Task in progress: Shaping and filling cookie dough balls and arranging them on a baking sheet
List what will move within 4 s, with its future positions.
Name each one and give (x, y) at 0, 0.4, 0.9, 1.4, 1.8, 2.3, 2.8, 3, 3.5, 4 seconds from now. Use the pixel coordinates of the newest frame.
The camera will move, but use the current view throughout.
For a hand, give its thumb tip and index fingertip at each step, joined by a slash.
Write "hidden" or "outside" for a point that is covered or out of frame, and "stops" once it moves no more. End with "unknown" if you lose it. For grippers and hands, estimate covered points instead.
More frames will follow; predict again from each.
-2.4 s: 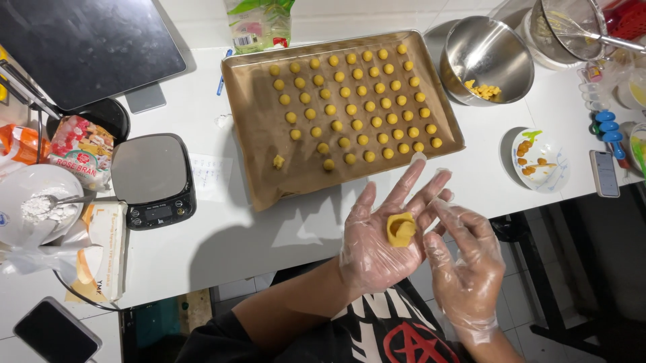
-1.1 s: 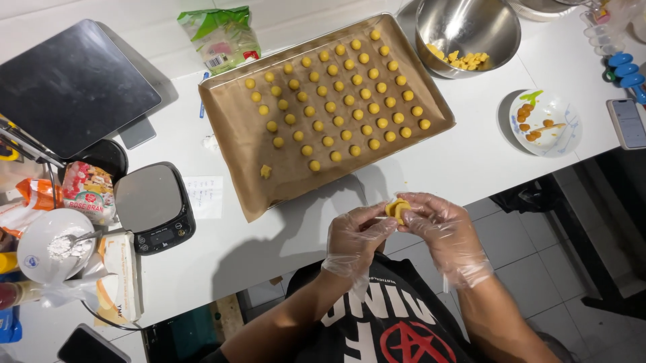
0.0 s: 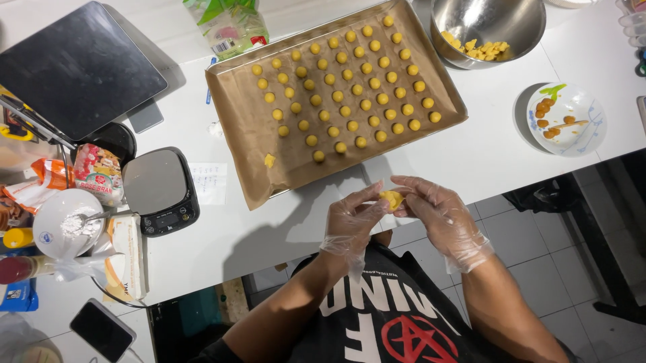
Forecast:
yellow filled dough ball: (391, 200) (391, 200) (396, 200) (403, 201) (401, 194) (408, 203) (415, 201) (381, 206) (390, 207) (403, 204)
left hand: (391, 203)/(379, 184) (384, 196)/(384, 183) (395, 201)/(389, 189) (403, 202)/(398, 190) (392, 195)/(395, 189) (409, 213)/(402, 196) (391, 201)/(391, 177) (368, 164)/(402, 152) (384, 170)/(415, 149) (394, 159)/(441, 145)
right hand: (408, 198)/(389, 179) (398, 207)/(400, 185) (400, 204)/(394, 182) (415, 204)/(404, 182) (403, 214)/(409, 187) (406, 213)/(411, 202) (413, 211)/(418, 195) (389, 215)/(385, 193) (388, 227)/(409, 197) (454, 224)/(453, 194)

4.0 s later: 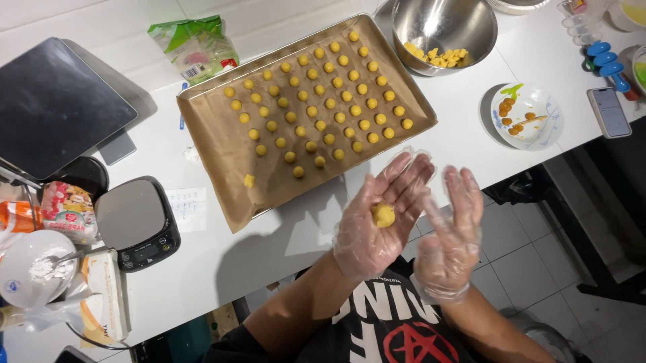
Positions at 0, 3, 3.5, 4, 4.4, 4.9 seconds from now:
yellow filled dough ball: (383, 215) hidden hidden hidden (319, 233) (306, 261)
left hand: (369, 172)/(412, 155) (484, 176)/(498, 135) (370, 159)/(420, 119) (289, 180)/(329, 156) (300, 186)/(325, 168) (281, 204)/(341, 184)
right hand: (432, 231)/(426, 202) (529, 256)/(458, 197) (403, 203)/(395, 125) (328, 287)/(291, 208) (359, 243)/(347, 214) (319, 274)/(297, 268)

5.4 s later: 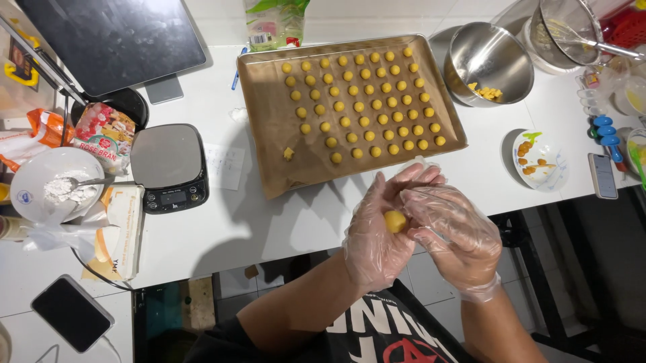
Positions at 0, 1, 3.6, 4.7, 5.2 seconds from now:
yellow filled dough ball: (395, 221) (413, 230) hidden hidden hidden
left hand: (378, 173)/(419, 168) (411, 185)/(448, 169) (572, 157)/(584, 120) (569, 218)/(581, 163) (497, 175)/(541, 153)
right hand: (408, 231)/(413, 206) (437, 233)/(445, 214) (645, 216)/(577, 154) (615, 245)/(576, 189) (632, 273)/(559, 198)

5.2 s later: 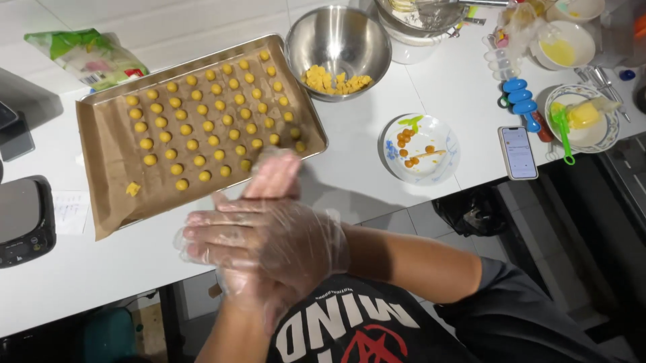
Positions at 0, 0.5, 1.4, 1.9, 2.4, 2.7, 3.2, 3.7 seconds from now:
yellow filled dough ball: hidden hidden (60, 241) outside (58, 259) (91, 245) (162, 179) (159, 174)
left hand: (198, 203)/(266, 166) (219, 181)/(249, 171) (26, 208)/(73, 186) outside (52, 232)/(91, 213) (90, 233)/(126, 211) (7, 263)/(55, 227) (2, 284)/(48, 248)
right hand: (269, 322)/(199, 233) (245, 307)/(173, 230) (94, 262)/(46, 223) (13, 278)/outside (62, 274)/(30, 241) (94, 252)/(84, 241) (165, 185)/(152, 170) (158, 181)/(154, 166)

